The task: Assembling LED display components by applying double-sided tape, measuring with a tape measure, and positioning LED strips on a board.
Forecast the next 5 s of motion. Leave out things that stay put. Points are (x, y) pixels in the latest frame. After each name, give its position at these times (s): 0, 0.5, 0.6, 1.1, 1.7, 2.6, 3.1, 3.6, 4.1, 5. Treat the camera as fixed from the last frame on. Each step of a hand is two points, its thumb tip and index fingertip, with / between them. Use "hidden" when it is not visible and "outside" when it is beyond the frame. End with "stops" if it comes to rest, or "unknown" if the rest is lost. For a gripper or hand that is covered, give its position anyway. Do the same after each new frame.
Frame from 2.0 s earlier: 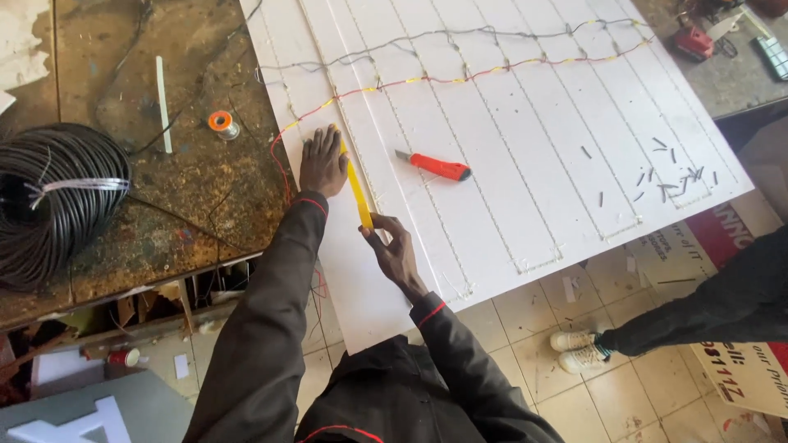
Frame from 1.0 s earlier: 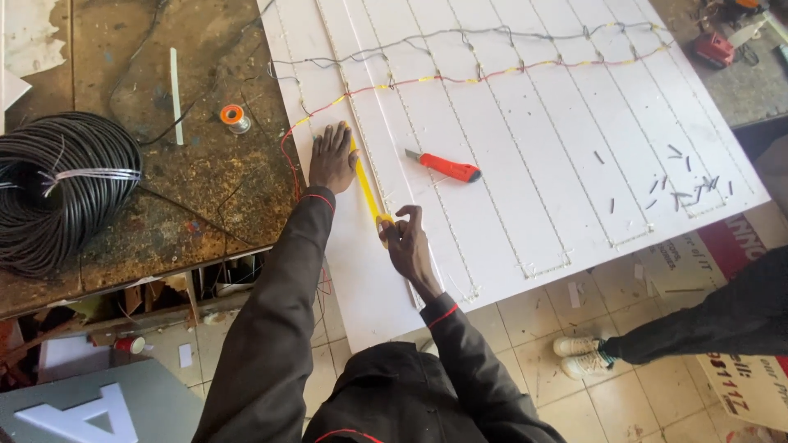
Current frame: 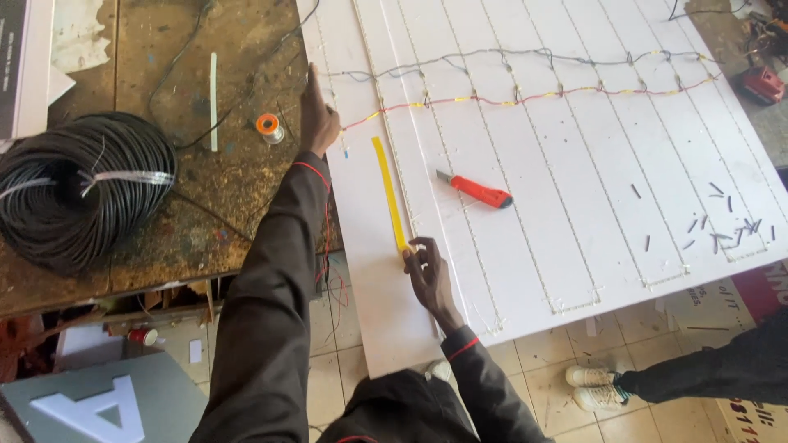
yellow tape roll: (408, 256) (407, 260) (408, 256) (416, 261) hidden hidden (411, 257) (405, 255) (403, 260) (426, 347)
left hand: (323, 113)/(312, 62) (327, 85)/(320, 46) (342, 95)/(337, 59) (394, 96)/(390, 77) (472, 66)/(474, 38) (562, 98)/(562, 90) (462, 129)/(468, 114) (384, 207)/(387, 185) (388, 177)/(387, 157) (400, 190)/(384, 156)
right hand: (407, 251)/(411, 246) (403, 256)/(402, 250) (405, 252)/(403, 247) (412, 247)/(405, 249) (418, 252)/(404, 243) (432, 236)/(420, 226) (412, 250)/(397, 240) (411, 247)/(402, 234) (402, 264)/(405, 234) (426, 349)/(430, 324)

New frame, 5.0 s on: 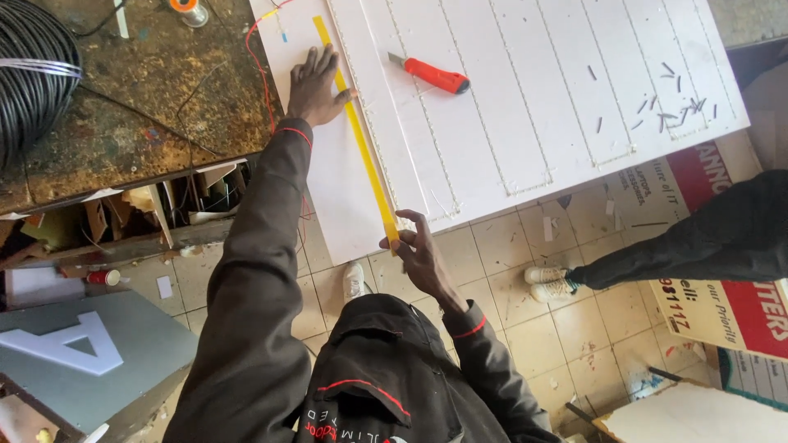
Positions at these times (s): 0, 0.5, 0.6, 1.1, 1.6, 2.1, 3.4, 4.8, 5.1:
red utility knife: (431, 74) (431, 74) (431, 74) (431, 74) (431, 74) (431, 74) (412, 94) (422, 202) (416, 174)
yellow tape roll: (394, 240) (404, 261) (400, 262) (407, 270) (401, 272) (396, 264) (394, 260) (404, 279) (404, 265)
left hand: (357, 88)/(336, 50) (351, 86)/(334, 55) (356, 97)/(342, 66) (369, 143)/(352, 106) (377, 168)/(363, 134) (384, 271)/(391, 261) (390, 249)/(393, 244) (401, 270)/(404, 262) (409, 253)/(400, 246)
right hand: (394, 242)/(397, 219) (402, 248)/(404, 239) (399, 250)/(401, 239) (402, 264)/(409, 246) (399, 266)/(401, 259) (396, 265)/(398, 254) (429, 108)/(422, 89) (440, 200)/(415, 197) (432, 173)/(406, 173)

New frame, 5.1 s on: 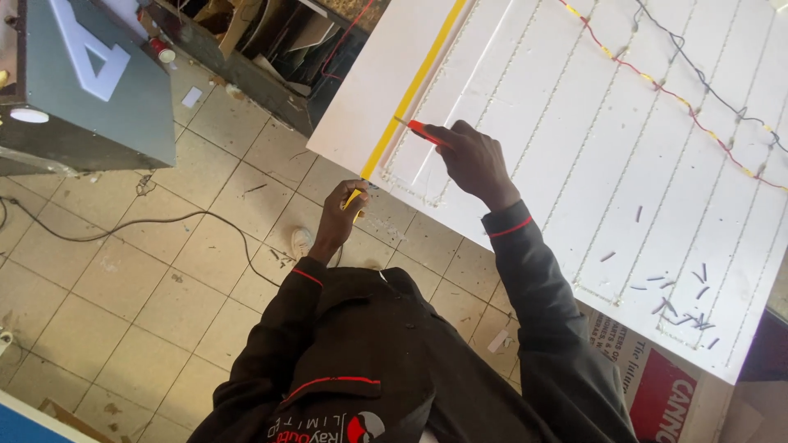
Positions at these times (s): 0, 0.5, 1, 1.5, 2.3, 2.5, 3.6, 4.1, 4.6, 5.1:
red utility knife: (427, 133) (426, 136) (448, 104) (453, 70) (445, 54) (452, 58) (470, 13) (485, 17) (539, 84) (539, 84)
yellow tape roll: (355, 202) (359, 200) (337, 190) (390, 67) (409, 71) (409, 71) (432, 20) (430, 23) (425, 41) (441, 122)
left hand: (367, 194)/(366, 188) (373, 199)/(368, 177) (351, 185)/(352, 166) (398, 82)/(417, 49) (409, 87)/(432, 56) (410, 86)/(431, 57) (432, 45)/outside (434, 43)/outside (436, 24)/(437, 29) (456, 95)/(457, 100)
right hand: (441, 148)/(422, 128) (440, 144)/(420, 135) (459, 121)/(440, 102) (467, 97)/(449, 77) (464, 84)/(440, 69) (469, 84)/(445, 72) (480, 36)/(462, 20) (490, 43)/(484, 9) (486, 96)/(518, 72) (426, 140)/(435, 130)

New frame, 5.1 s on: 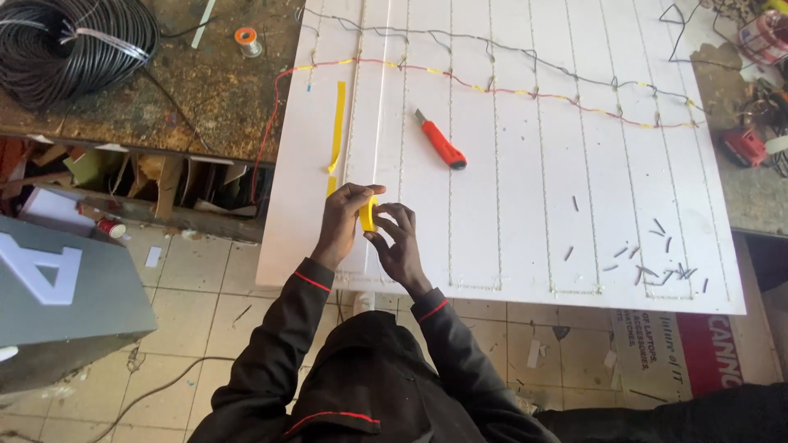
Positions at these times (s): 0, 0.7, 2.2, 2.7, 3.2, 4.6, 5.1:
yellow tape roll: (368, 214) (305, 289) (299, 193) (297, 192) (304, 196) (282, 257) (286, 265)
left hand: (370, 188)/(373, 190) (254, 183)/(254, 183) (331, 85)/(328, 84) (336, 90)/(330, 85) (333, 104)/(337, 94) (332, 115)/(335, 90) (331, 115)/(334, 91)
right hand: (363, 234)/(367, 222) (297, 308)/(296, 288) (290, 189)/(295, 201) (286, 188)/(294, 198) (296, 194)/(303, 200) (281, 254)/(294, 257) (279, 265)/(303, 264)

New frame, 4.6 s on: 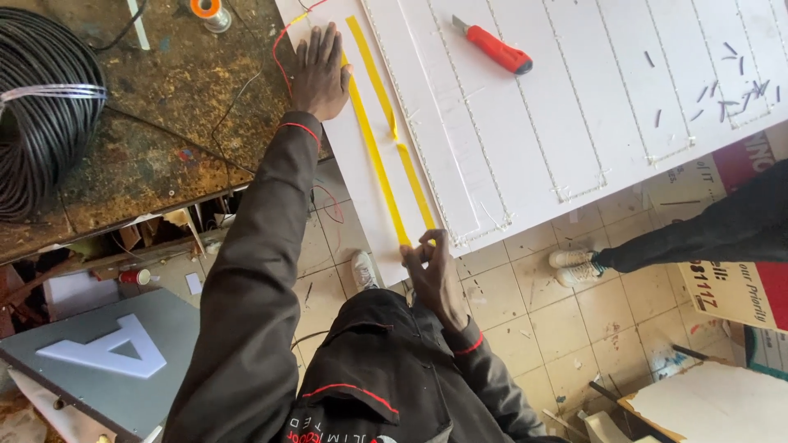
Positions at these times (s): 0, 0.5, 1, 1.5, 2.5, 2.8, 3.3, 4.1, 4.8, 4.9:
yellow tape roll: (408, 252) (427, 261) (422, 278) (431, 276) (425, 287) (425, 286) (424, 283) (420, 278) stops
left hand: (350, 65)/(340, 31) (351, 65)/(340, 32) (350, 60)/(341, 28) (354, 67)/(345, 36) (360, 87)/(347, 56) (383, 162)/(371, 125) (413, 234)/(399, 197) (415, 258)/(414, 259) (416, 262)/(418, 261) (419, 260)/(410, 248)
right hand: (405, 250)/(419, 246) (425, 265)/(440, 252) (422, 276)/(437, 258) (430, 275)/(442, 265) (421, 282)/(432, 279) (423, 283)/(428, 283) (423, 279)/(423, 275) (429, 287)/(418, 269) (461, 84)/(469, 46) (465, 74)/(474, 36)

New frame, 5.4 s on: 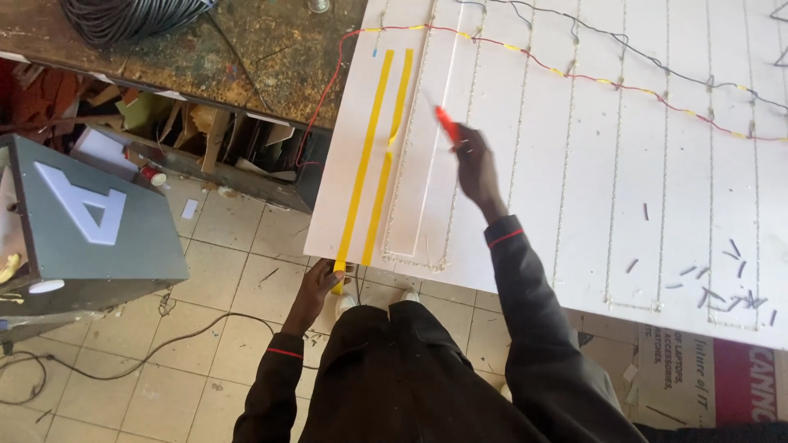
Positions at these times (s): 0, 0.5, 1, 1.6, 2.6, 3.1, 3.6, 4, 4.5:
red utility knife: (447, 124) (334, 257) (329, 282) (324, 283) (354, 205) (386, 200) (381, 131) (376, 120) (405, 67)
yellow tape roll: (339, 278) (342, 281) (345, 281) (342, 281) (292, 225) (304, 221) (286, 178) (349, 157) (354, 124)
left hand: (344, 271)/(345, 253) (346, 270)/(329, 249) (346, 270)/(321, 248) (350, 276)/(324, 245) (307, 226)/(309, 214) (318, 226)/(314, 210) (305, 180)/(300, 154) (360, 166)/(367, 141) (362, 134)/(363, 90)
right hand: (457, 141)/(454, 124) (362, 249)/(340, 233) (366, 258)/(345, 258) (368, 269)/(356, 269) (398, 205)/(377, 198) (411, 214)/(393, 207) (416, 152)/(399, 141) (410, 153)/(392, 146) (427, 107)/(410, 97)

